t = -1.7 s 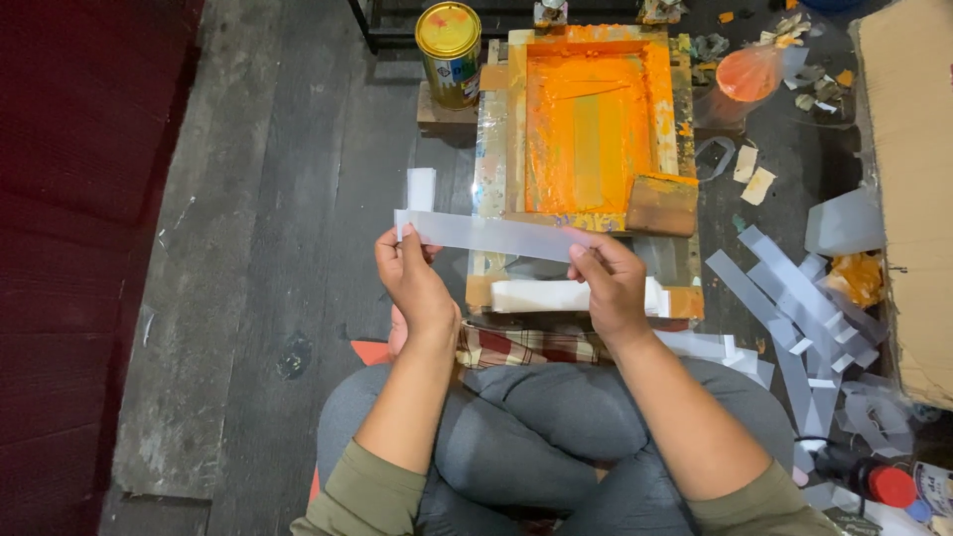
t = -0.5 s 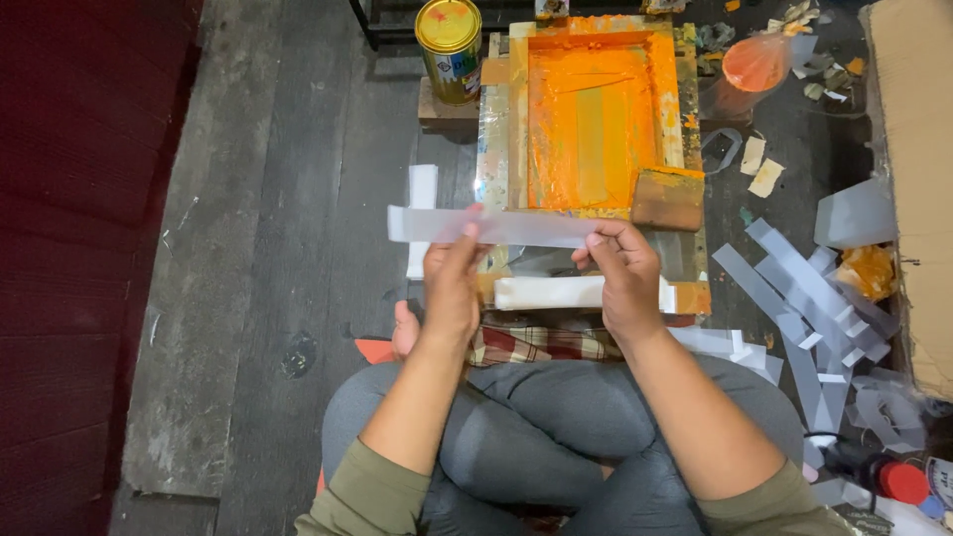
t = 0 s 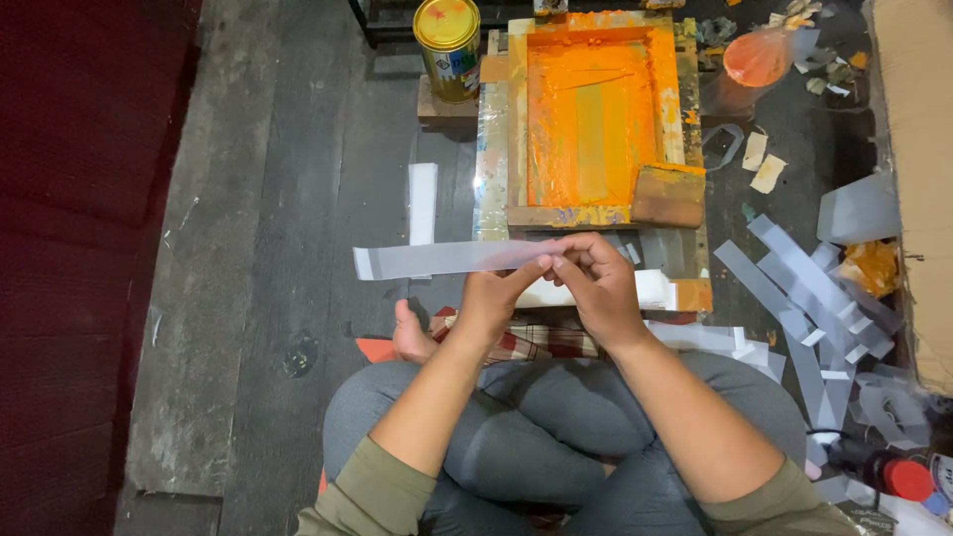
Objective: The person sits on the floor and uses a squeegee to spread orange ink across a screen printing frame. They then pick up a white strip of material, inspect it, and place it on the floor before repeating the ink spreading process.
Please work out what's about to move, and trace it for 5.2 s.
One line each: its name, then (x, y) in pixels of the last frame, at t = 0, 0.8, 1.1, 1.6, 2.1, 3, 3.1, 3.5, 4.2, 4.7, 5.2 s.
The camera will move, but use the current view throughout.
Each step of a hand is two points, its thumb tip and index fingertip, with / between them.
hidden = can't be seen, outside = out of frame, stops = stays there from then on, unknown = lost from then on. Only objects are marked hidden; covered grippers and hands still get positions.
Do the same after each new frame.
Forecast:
translucent white plastic strip: (459, 258) (511, 246) (504, 235) (516, 236) (542, 218) (549, 218) (552, 215) (549, 206) (559, 237) (583, 254) (596, 323)
left hand: (551, 266)/(538, 247) (534, 246)/(525, 239) (512, 238)/(508, 229) (519, 243)/(516, 234) (494, 231)/(488, 220) (463, 227)/(460, 222) (458, 229)/(460, 223) (448, 232)/(469, 220) (499, 246)/(484, 236) (499, 270)/(489, 254) (509, 328)/(506, 305)
right hand: (556, 259)/(553, 246) (606, 234)/(605, 221) (631, 220)/(630, 210) (602, 232)/(602, 229) (634, 219)/(637, 214) (649, 229)/(653, 217) (657, 229)/(652, 215) (632, 221)/(658, 211) (583, 236)/(569, 258) (605, 263)/(608, 267) (657, 340)/(636, 344)

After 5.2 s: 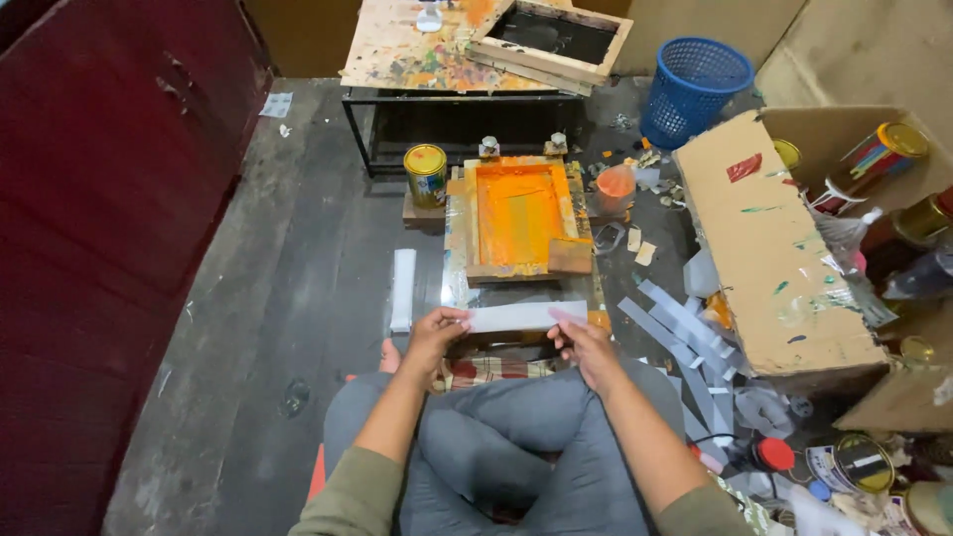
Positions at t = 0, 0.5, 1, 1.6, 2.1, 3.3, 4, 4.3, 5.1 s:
translucent white plastic strip: (524, 316) (520, 323) (520, 320) (512, 324) (510, 325) (476, 312) (471, 315) (479, 313) (423, 266)
left hand: (469, 325)/(466, 312) (479, 330)/(478, 319) (470, 324)/(465, 316) (468, 324)/(450, 319) (477, 327)/(460, 316) (430, 308)/(427, 293) (475, 309)/(466, 300) (454, 302)/(446, 295) (403, 292)/(404, 287)
right hand: (561, 320)/(551, 328) (557, 331)/(552, 336) (556, 326)/(552, 325) (538, 324)/(526, 306) (514, 331)/(507, 314) (529, 314)/(519, 303) (510, 324)/(506, 310) (522, 320)/(521, 308) (446, 237)/(443, 231)

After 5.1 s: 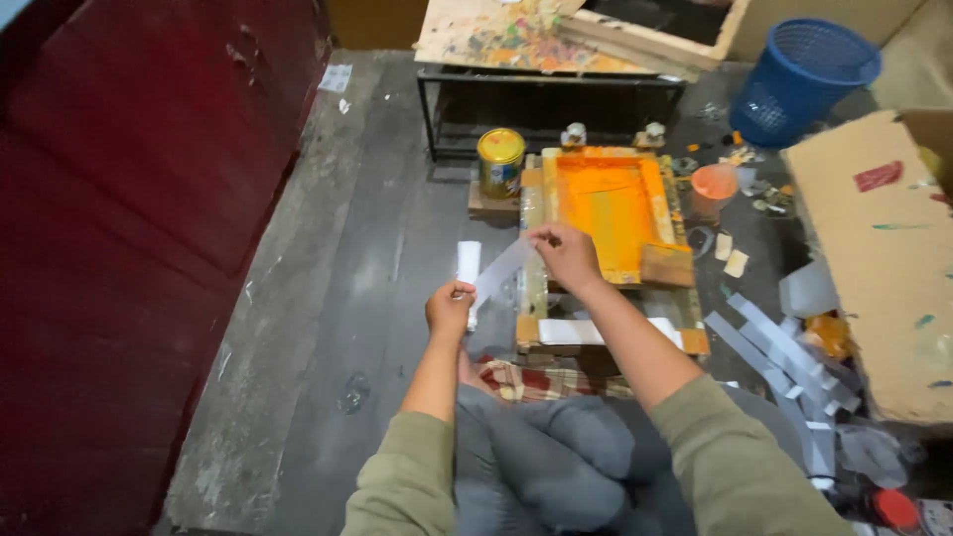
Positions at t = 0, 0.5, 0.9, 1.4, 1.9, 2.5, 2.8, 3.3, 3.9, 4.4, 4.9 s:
translucent white plastic strip: (499, 271) (467, 270) (464, 276) (461, 285) (461, 285) (464, 269) (478, 282) stops
left hand: (471, 296)/(473, 291) (471, 310)/(468, 301) (480, 314)/(464, 309) (496, 323)/(475, 304) (491, 321)/(472, 310) (490, 301)/(460, 275) (499, 288)/(465, 253) (589, 345)/(584, 294) (587, 348)/(586, 318) (574, 346)/(574, 326) (576, 347)/(574, 325)
right hand: (533, 243)/(529, 237) (483, 234)/(474, 229) (474, 245)/(468, 244) (451, 271)/(450, 254) (449, 272)/(452, 255) (483, 289)/(479, 248) (600, 311)/(608, 263) (643, 337)/(632, 305) (650, 344)/(638, 313) (650, 343)/(639, 320) (650, 345)/(640, 323)

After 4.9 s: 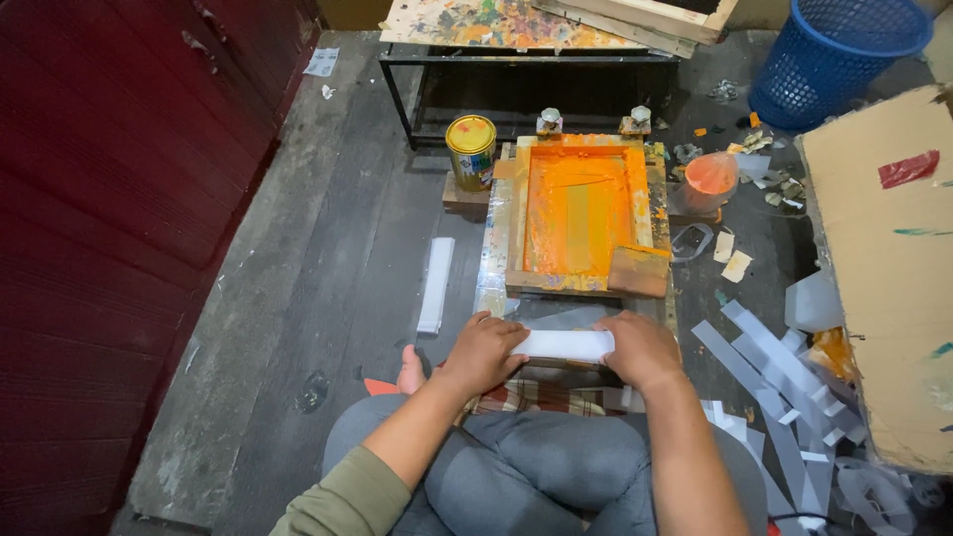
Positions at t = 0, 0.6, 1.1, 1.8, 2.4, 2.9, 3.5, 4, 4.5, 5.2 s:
translucent white plastic strip: (563, 344) (563, 343) (558, 330) (555, 319) (562, 288) (579, 299) (580, 317) (522, 293) (521, 290) (536, 291)
left hand: (525, 357)/(527, 334) (523, 356)/(524, 333) (518, 341)/(520, 317) (518, 336)/(515, 303) (497, 302)/(486, 282) (499, 304)/(499, 301) (504, 309)/(504, 308) (453, 290)/(452, 290) (453, 289)/(450, 284) (472, 294)/(468, 283)
right hand: (605, 360)/(599, 334) (607, 355)/(598, 330) (604, 339)/(594, 312) (608, 325)/(595, 300) (617, 301)/(622, 280) (585, 299)/(579, 294) (561, 306)/(552, 293) (576, 296)/(571, 284) (580, 294)/(578, 283) (601, 292)/(597, 285)

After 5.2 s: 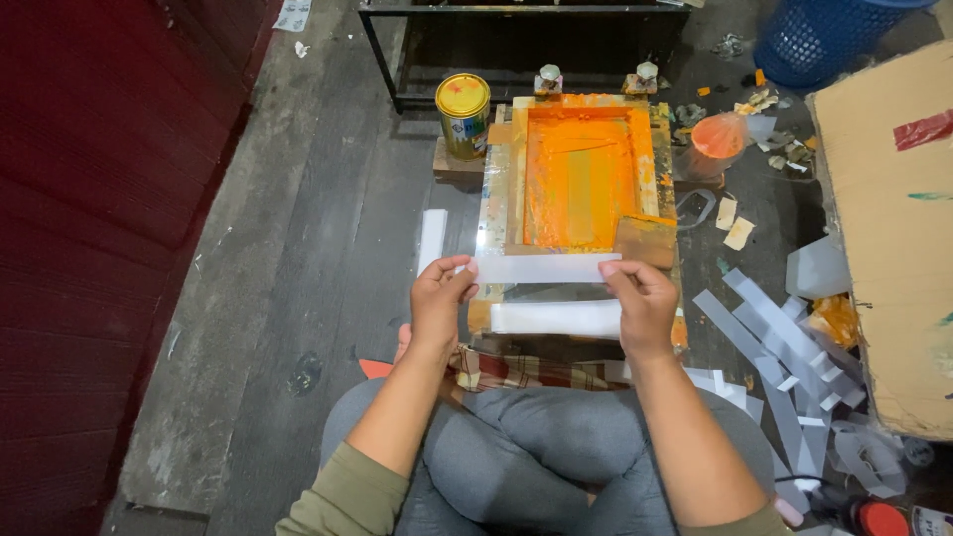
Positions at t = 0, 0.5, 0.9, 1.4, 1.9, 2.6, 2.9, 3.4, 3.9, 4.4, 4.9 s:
translucent white plastic strip: (539, 268) (535, 262) (490, 290) (500, 277) (549, 267) (579, 297) (545, 284) (552, 300) (569, 264) (572, 221) (578, 229)
wooden squeegee: (645, 241) (645, 241) (645, 241) (645, 241) (645, 241) (645, 241) (645, 241) (645, 241) (679, 147) stops
orange-inked screen printing frame: (582, 179) (582, 179) (582, 179) (582, 179) (582, 179) (582, 179) (582, 179) (582, 179) (591, 136) stops
left hand: (471, 272)/(466, 261) (452, 256)/(449, 243) (528, 293)/(527, 274) (490, 269)/(487, 257) (474, 260)/(467, 250) (574, 373)/(581, 355) (544, 343)/(554, 322) (541, 357)/(554, 330) (557, 296)/(563, 267) (583, 287)/(570, 254) (584, 297)/(569, 261)
right hand: (610, 269)/(605, 260) (601, 268)/(601, 259) (545, 300)/(543, 289) (568, 285)/(564, 277) (614, 265)/(611, 258) (578, 226)/(578, 215) (602, 266)/(607, 199) (611, 269)/(616, 221) (626, 196)/(651, 156) (626, 196)/(649, 159) (627, 202)/(648, 164)

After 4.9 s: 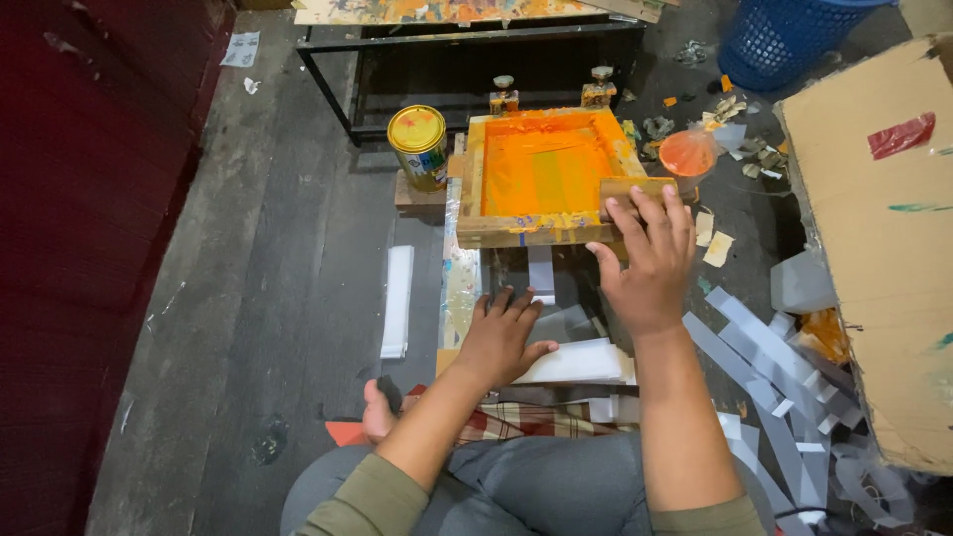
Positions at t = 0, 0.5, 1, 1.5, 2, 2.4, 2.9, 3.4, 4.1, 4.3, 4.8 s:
translucent white plastic strip: (542, 274) (545, 295) (545, 295) hidden hidden hidden hidden hidden hidden hidden hidden
wooden squeegee: (639, 195) (634, 200) (602, 279) (593, 288) (537, 211) (535, 283) (533, 219) (525, 263) (531, 220) (537, 220) (523, 246)
orange-inked screen printing frame: (551, 176) (551, 179) (545, 210) stops
left hand: (556, 345)/(538, 304) (558, 350)/(542, 307) (513, 347)/(509, 306) (504, 358)/(486, 303) (510, 312)/(486, 267) (505, 349)/(486, 299) (506, 321)/(486, 277) (501, 331)/(484, 285) (503, 311)/(484, 271) (504, 309)/(483, 269) (505, 333)/(483, 287)
right hand: (591, 244)/(608, 205) (590, 250)/(606, 212) (583, 305)/(586, 244) (590, 294)/(582, 274) (550, 233)/(535, 210) (557, 278)/(531, 264) (553, 235)/(540, 216) (551, 273)/(530, 245) (556, 238)/(539, 213) (558, 240)/(544, 212) (558, 271)/(535, 252)

